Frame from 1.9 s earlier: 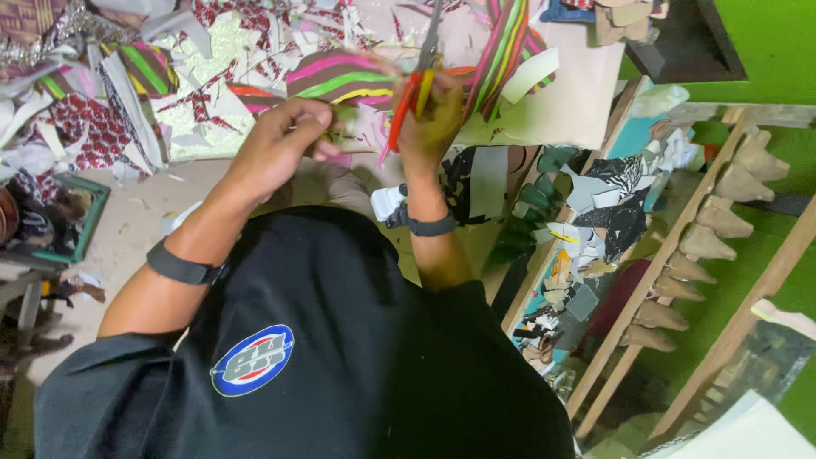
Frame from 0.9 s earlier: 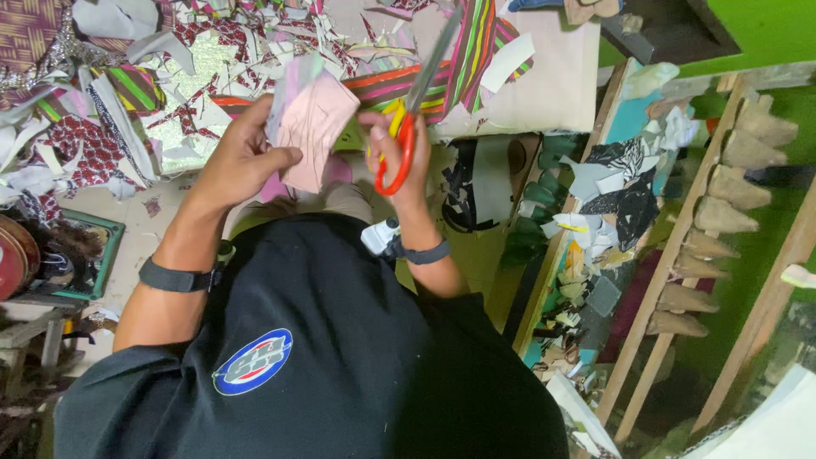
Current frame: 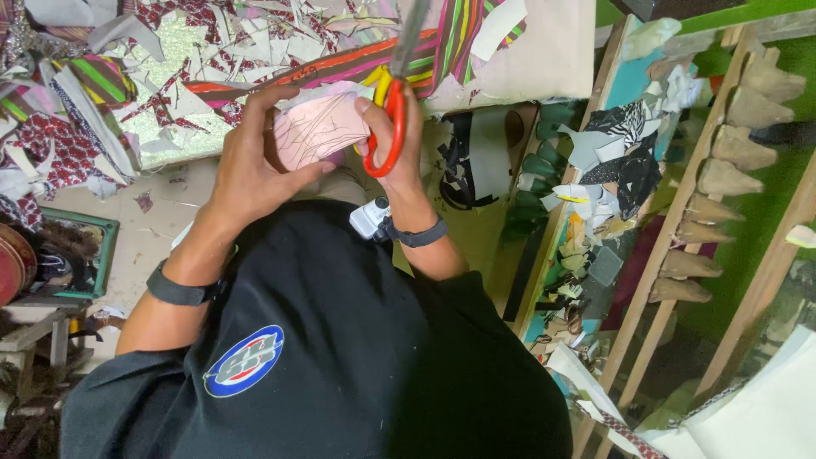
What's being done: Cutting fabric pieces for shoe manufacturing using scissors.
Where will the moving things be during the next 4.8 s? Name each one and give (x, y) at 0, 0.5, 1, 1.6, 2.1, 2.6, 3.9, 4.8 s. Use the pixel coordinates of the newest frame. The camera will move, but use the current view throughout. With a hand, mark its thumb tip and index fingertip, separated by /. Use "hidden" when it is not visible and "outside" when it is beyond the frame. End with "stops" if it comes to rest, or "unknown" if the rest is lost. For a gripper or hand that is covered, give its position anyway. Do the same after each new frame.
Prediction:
red and yellow handled scissors: (394, 82) (397, 84) (376, 93) (346, 88) (331, 83) (379, 105) (439, 92) (438, 97)
pink paper pattern template: (319, 126) (309, 125) (303, 134) (281, 156) (271, 137) (269, 98) (365, 69) (365, 73)
left hand: (329, 166)/(291, 90) (320, 161)/(278, 88) (322, 173)/(283, 116) (282, 144)/(314, 122) (283, 118)/(297, 106) (276, 93)/(281, 79) (373, 60)/(373, 41) (368, 63)/(373, 43)
right hand: (361, 103)/(373, 86) (362, 109)/(378, 93) (345, 126)/(372, 104) (320, 122)/(343, 94) (303, 101)/(320, 75) (368, 125)/(362, 95) (475, 110)/(424, 118) (471, 120)/(426, 119)

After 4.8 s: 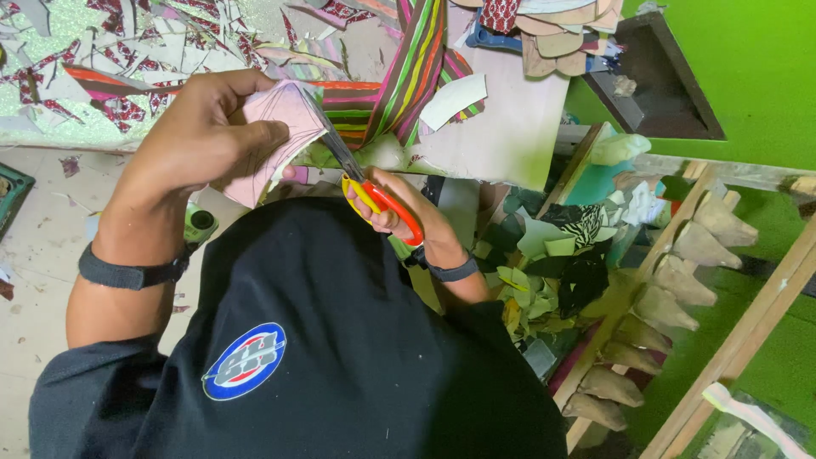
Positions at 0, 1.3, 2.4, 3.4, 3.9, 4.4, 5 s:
red and yellow handled scissors: (360, 180) (358, 182) (353, 177) (353, 175) (353, 173) (352, 119) (328, 107)
pink paper pattern template: (275, 140) (283, 147) (281, 156) (281, 159) (283, 161) (269, 137) (232, 154)
left hand: (280, 132)/(293, 113) (289, 141)/(297, 124) (290, 152)/(303, 130) (293, 152)/(302, 127) (294, 155)/(300, 130) (277, 128)/(279, 93) (220, 135)/(223, 98)
right hand: (380, 216)/(350, 195) (388, 238)/(352, 199) (372, 234)/(350, 190) (373, 208)/(353, 186) (370, 238)/(348, 187) (346, 151)/(369, 131) (336, 127)/(350, 103)

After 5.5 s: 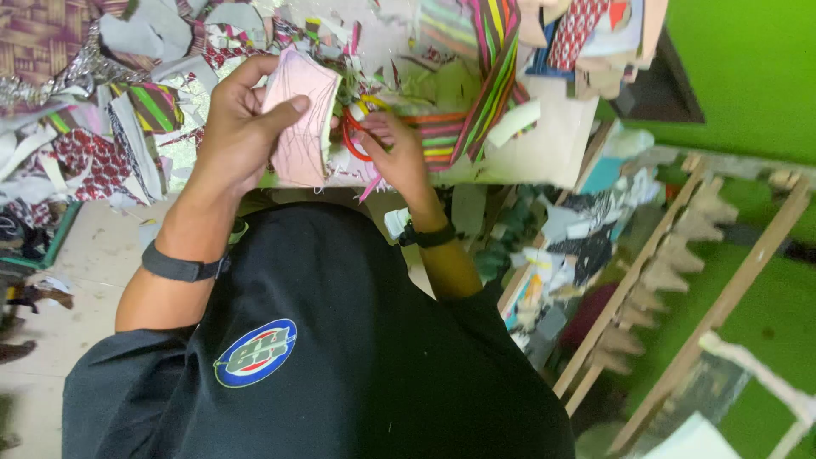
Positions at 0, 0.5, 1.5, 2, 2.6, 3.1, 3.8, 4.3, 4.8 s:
red and yellow handled scissors: (354, 122) (381, 60) stops
pink paper pattern template: (301, 119) (318, 134) (471, 73) (439, 60) (415, 60) (437, 56) (327, 118) (320, 127) (304, 137)
long brown neon-striped fabric: (482, 102) (482, 102) (482, 102) (482, 102) (482, 102) (482, 102) (482, 102) (560, 86) (683, 114)
white-backed red patterned fabric piece: (514, 122) (514, 122) (514, 122) (519, 83) (555, 73) (549, 49) outside hidden hidden
left hand: (304, 102)/(302, 68) (345, 154)/(312, 88) (478, 87)/(470, 45) (448, 69)/(434, 34) (424, 70)/(410, 35) (450, 61)/(431, 19) (342, 115)/(308, 83) (338, 123)/(302, 76) (321, 113)/(324, 99)
right hand: (360, 134)/(368, 116) (329, 192)/(332, 184) (590, 109)/(599, 102) (524, 100)/(540, 84) (554, 82)/(562, 76) (561, 58)/(571, 56) outside (535, 65)/(547, 63) (675, 38)/(682, 38)

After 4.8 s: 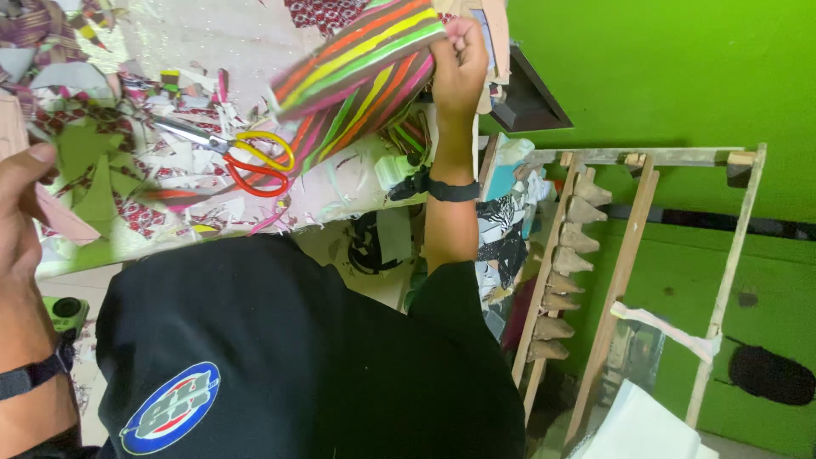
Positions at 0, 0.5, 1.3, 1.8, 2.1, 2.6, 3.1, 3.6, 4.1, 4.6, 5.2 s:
pink paper pattern template: (32, 185) (19, 195) (183, 144) (255, 151) (260, 127) (261, 123) (242, 115) (204, 144) (155, 164) (156, 101) (181, 31)
long brown neon-striped fabric: (357, 77) (289, 55) (15, 21) (15, 21) (15, 21) (14, 28) outside (189, 0) outside (187, 39) (100, 61)
left hand: (48, 154)/(61, 140) (52, 182)/outside (184, 138)/(155, 112) (236, 145)/(209, 118) (92, 126)/(48, 87) (30, 133)/outside (60, 101)/(48, 78) (69, 115)/(40, 96) (84, 132)/(49, 116) (86, 113)/(55, 82) (80, 84)/outside
right hand: (437, 34)/(442, 33) outside (247, 190)/(244, 169) (275, 181)/(267, 177) (281, 154)/(284, 148) (281, 151)/(288, 147) (267, 146)/(266, 134) (252, 153)/(251, 141) (211, 169)/(207, 167) (216, 115)/(215, 120) (225, 47)/(215, 43)

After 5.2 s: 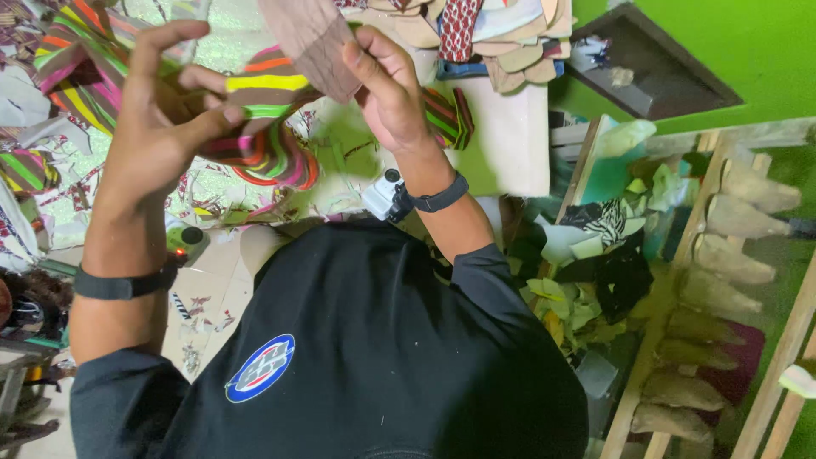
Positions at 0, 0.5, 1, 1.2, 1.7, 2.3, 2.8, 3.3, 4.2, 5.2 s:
pink paper pattern template: (312, 42) outside outside outside outside outside (409, 10) (394, 49) (368, 94) (301, 121)
long brown neon-striped fabric: (249, 115) (215, 166) (273, 109) (310, 115) outside (225, 90) (201, 45) (238, 83) (270, 122) (307, 85)
left hand: (234, 108)/(194, 32) (242, 152)/(241, 132) (203, 117)/(182, 89) (185, 129)/(163, 93) unknown
right hand: (351, 52)/(342, 49) outside outside outside outside outside (433, 23)/outside (420, 76)/(410, 66) (392, 110)/(385, 110) (313, 146)/(315, 153)

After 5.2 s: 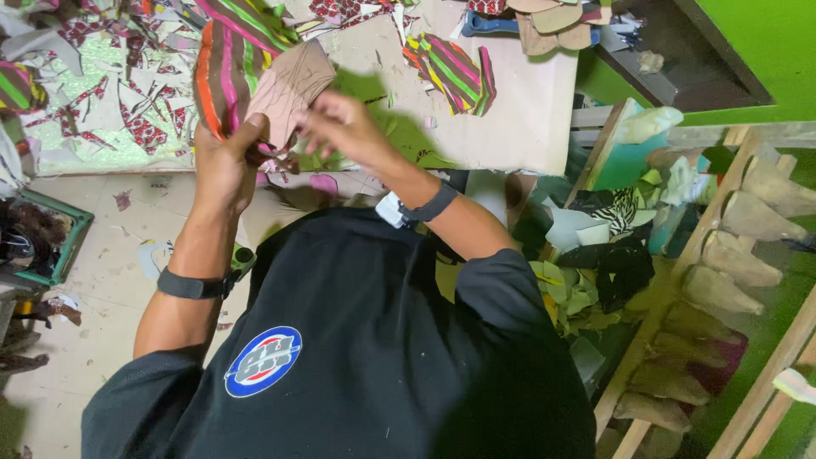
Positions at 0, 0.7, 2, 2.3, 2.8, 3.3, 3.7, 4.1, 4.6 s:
pink paper pattern template: (288, 92) (296, 126) (257, 119) (256, 115) (251, 116) (270, 116) (266, 124) (277, 139) (276, 141)
long brown neon-striped fabric: (242, 61) (248, 70) (241, 72) (238, 62) (268, 85) (265, 77) (264, 87) (261, 94) (255, 97)
left hand: (258, 121)/(250, 99) (254, 127)/(258, 119) (227, 116)/(228, 94) (211, 106)/(210, 72) (213, 114)/(207, 86) (228, 118)/(231, 95) (228, 124)/(219, 93) (242, 143)/(229, 109) (240, 144)/(229, 117)
right hand: (301, 122)/(303, 129) (309, 127)/(317, 118) (293, 125)/(297, 127) (331, 91)/(318, 90) (333, 118)/(320, 102) (338, 79)/(303, 96) (321, 120)/(316, 107) (319, 136)/(316, 120) (317, 138)/(311, 125)

